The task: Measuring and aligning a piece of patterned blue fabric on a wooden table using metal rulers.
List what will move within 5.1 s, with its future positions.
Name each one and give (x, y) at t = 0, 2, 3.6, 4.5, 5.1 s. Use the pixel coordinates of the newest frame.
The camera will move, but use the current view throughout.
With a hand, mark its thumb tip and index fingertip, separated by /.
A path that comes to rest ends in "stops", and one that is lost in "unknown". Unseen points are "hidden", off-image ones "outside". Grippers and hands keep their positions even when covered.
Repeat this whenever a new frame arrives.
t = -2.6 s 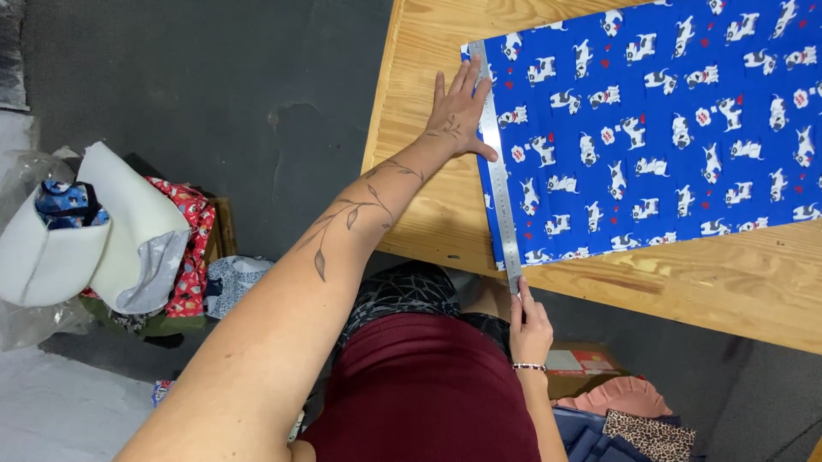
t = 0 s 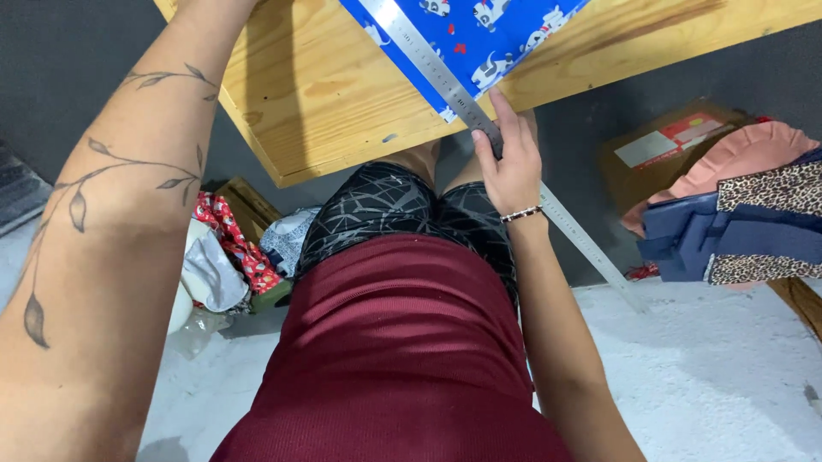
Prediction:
blue dog-print fabric: hidden (491, 4) outside outside outside
long metal ruler: (450, 87) (485, 56) outside outside outside
right hand: (476, 130)/(492, 89) (514, 116)/(517, 79) outside (459, 60)/(457, 48) (452, 88)/(454, 59)

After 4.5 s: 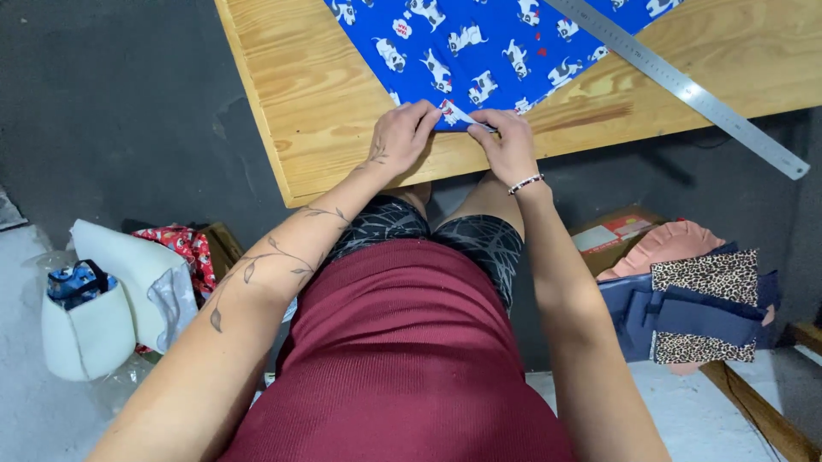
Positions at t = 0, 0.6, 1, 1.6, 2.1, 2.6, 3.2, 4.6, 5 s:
blue dog-print fabric: (495, 32) (496, 35) (498, 36) (495, 22) (493, 16) (494, 14) (494, 13) outside outside
long metal ruler: (604, 31) (604, 31) (604, 31) (604, 31) (604, 31) (604, 31) (604, 31) outside (518, 8)
left hand: (440, 111)/(432, 127) (438, 124)/(436, 132) (443, 156)/(438, 150) (432, 182)/(453, 157) (453, 164)/(445, 158) (462, 132)/(454, 136) (449, 164)/(448, 160) (445, 73)/outside (451, 78)/outside
right hand: (468, 129)/(467, 120) (462, 146)/(466, 125) (465, 166)/(462, 148) (452, 178)/(451, 143) (456, 161)/(461, 159) (470, 143)/(470, 141) (482, 155)/(475, 153) (537, 31)/outside (541, 30)/(558, 23)

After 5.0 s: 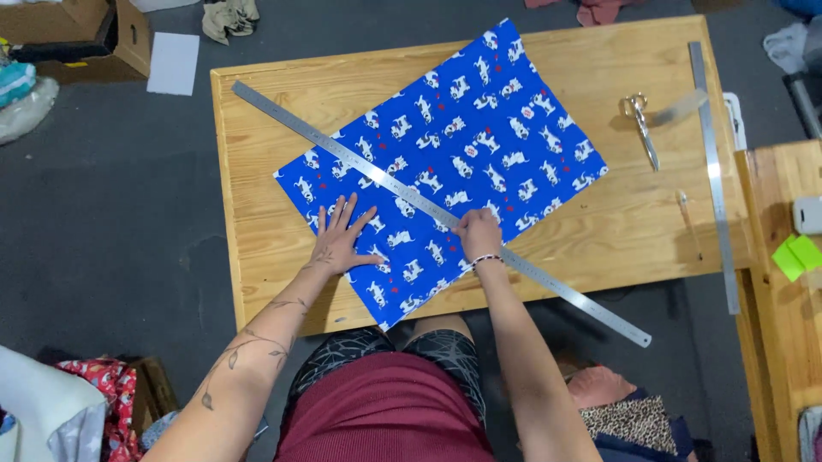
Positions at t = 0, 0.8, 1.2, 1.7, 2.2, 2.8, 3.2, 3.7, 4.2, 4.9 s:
blue dog-print fabric: (441, 173) (427, 162) (419, 164) (408, 157) (409, 178) (413, 182) (409, 185) (410, 191) (408, 191) (408, 184)
long metal ruler: (437, 213) (548, 141) (592, 135) (603, 135) (613, 166) stops
left hand: (386, 261)/(376, 206) (408, 267)/(377, 221) (417, 274)/(376, 234) (447, 259)/(394, 238) (455, 264)/(414, 238) (460, 272)/(431, 248) (454, 273)/(425, 249) (418, 274)/(385, 251) (422, 273)/(389, 248) (508, 258)/(504, 226)
right hand: (452, 228)/(463, 225) (548, 147)/(548, 140) (583, 135)/(586, 123) (564, 153)/(573, 140) (533, 247)/(532, 244) (518, 258)/(531, 247) (508, 245)/(517, 235) stops

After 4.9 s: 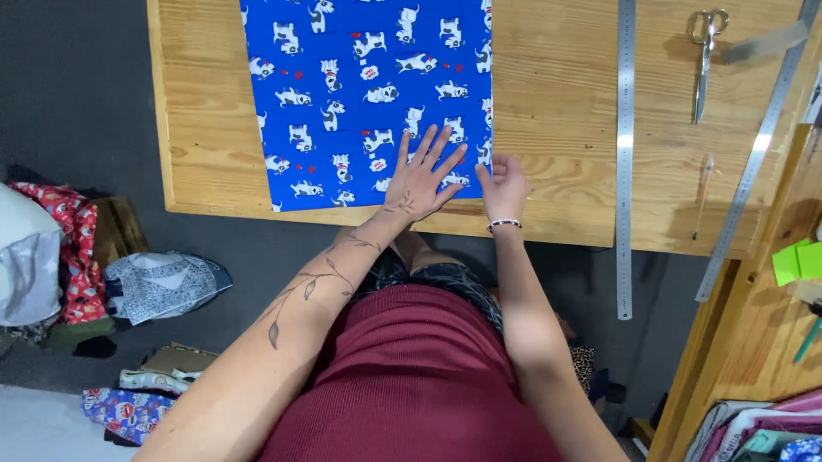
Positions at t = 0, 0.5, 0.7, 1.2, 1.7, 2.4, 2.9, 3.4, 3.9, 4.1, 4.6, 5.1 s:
blue dog-print fabric: (370, 58) (367, 42) (367, 36) (367, 36) (367, 36) (349, 12) (345, 6) outside outside outside outside outside
left hand: (467, 183)/(472, 143) (467, 185)/(474, 146) (466, 184)/(474, 144) (467, 186)/(485, 155) (471, 184)/(492, 157) (468, 195)/(483, 159) (457, 208)/(480, 180) (452, 215)/(476, 183) stops
right hand: (480, 167)/(494, 160) (453, 203)/(466, 172) (444, 207)/(471, 168) (448, 205)/(474, 166) (469, 215)/(481, 191) (478, 193)/(490, 191) (478, 194)/(492, 190) (475, 167)/(484, 163) (475, 179)/(486, 171) (474, 185)/(479, 186) (437, 106)/(497, 72) (455, 115)/(461, 102)

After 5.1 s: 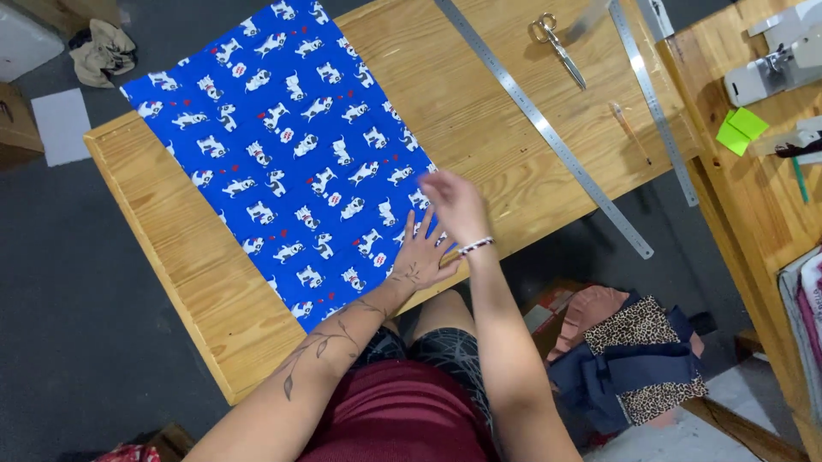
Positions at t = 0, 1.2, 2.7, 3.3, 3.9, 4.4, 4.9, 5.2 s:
left hand: (460, 263)/(462, 229) (454, 236)/(457, 217) (453, 237)/(452, 219) (452, 239)/(453, 219) (459, 244)/(455, 219) stops
right hand: (421, 190)/(419, 179) (469, 230)/(467, 227) (455, 224)/(480, 223) (452, 223)/(476, 229) (464, 227)/(471, 211) (460, 221)/(462, 218) (459, 220)/(465, 217) (461, 216)/(471, 212)

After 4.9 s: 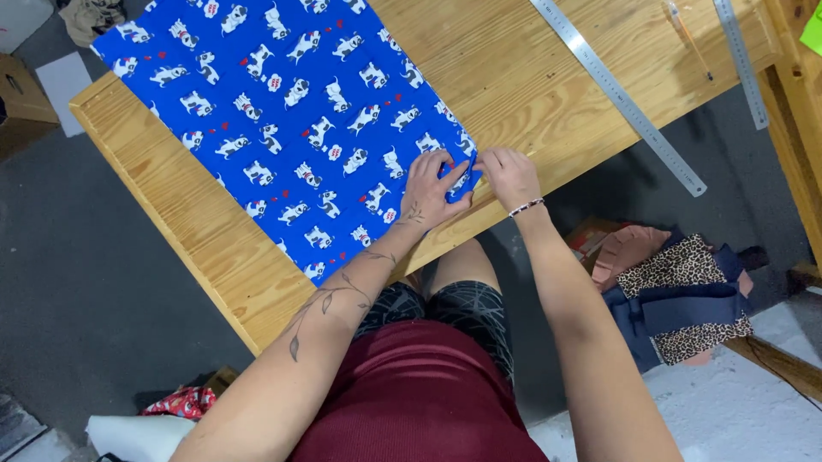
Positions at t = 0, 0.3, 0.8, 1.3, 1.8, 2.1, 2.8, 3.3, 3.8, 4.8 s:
blue dog-print fabric: (283, 103) (285, 103) (283, 101) (285, 105) (283, 107) (283, 116) (288, 125) (289, 127) (289, 127) (318, 143)
left hand: (472, 192)/(469, 163) (472, 193)/(469, 163) (471, 195)/(474, 167) (471, 193)/(480, 165) (474, 192)/(485, 157) (473, 195)/(483, 158) (452, 179)/(459, 163) (457, 186)/(466, 163) (472, 208)/(483, 177) (356, 268)/(328, 245)
right hand: (475, 163)/(481, 160) (476, 159)/(488, 153) (485, 172)/(489, 166) (498, 174)/(500, 171) (479, 197)/(486, 168) (478, 196)/(485, 169) (476, 179)/(476, 160) (466, 172)/(476, 153) (498, 183)/(497, 167) (500, 189)/(484, 176)

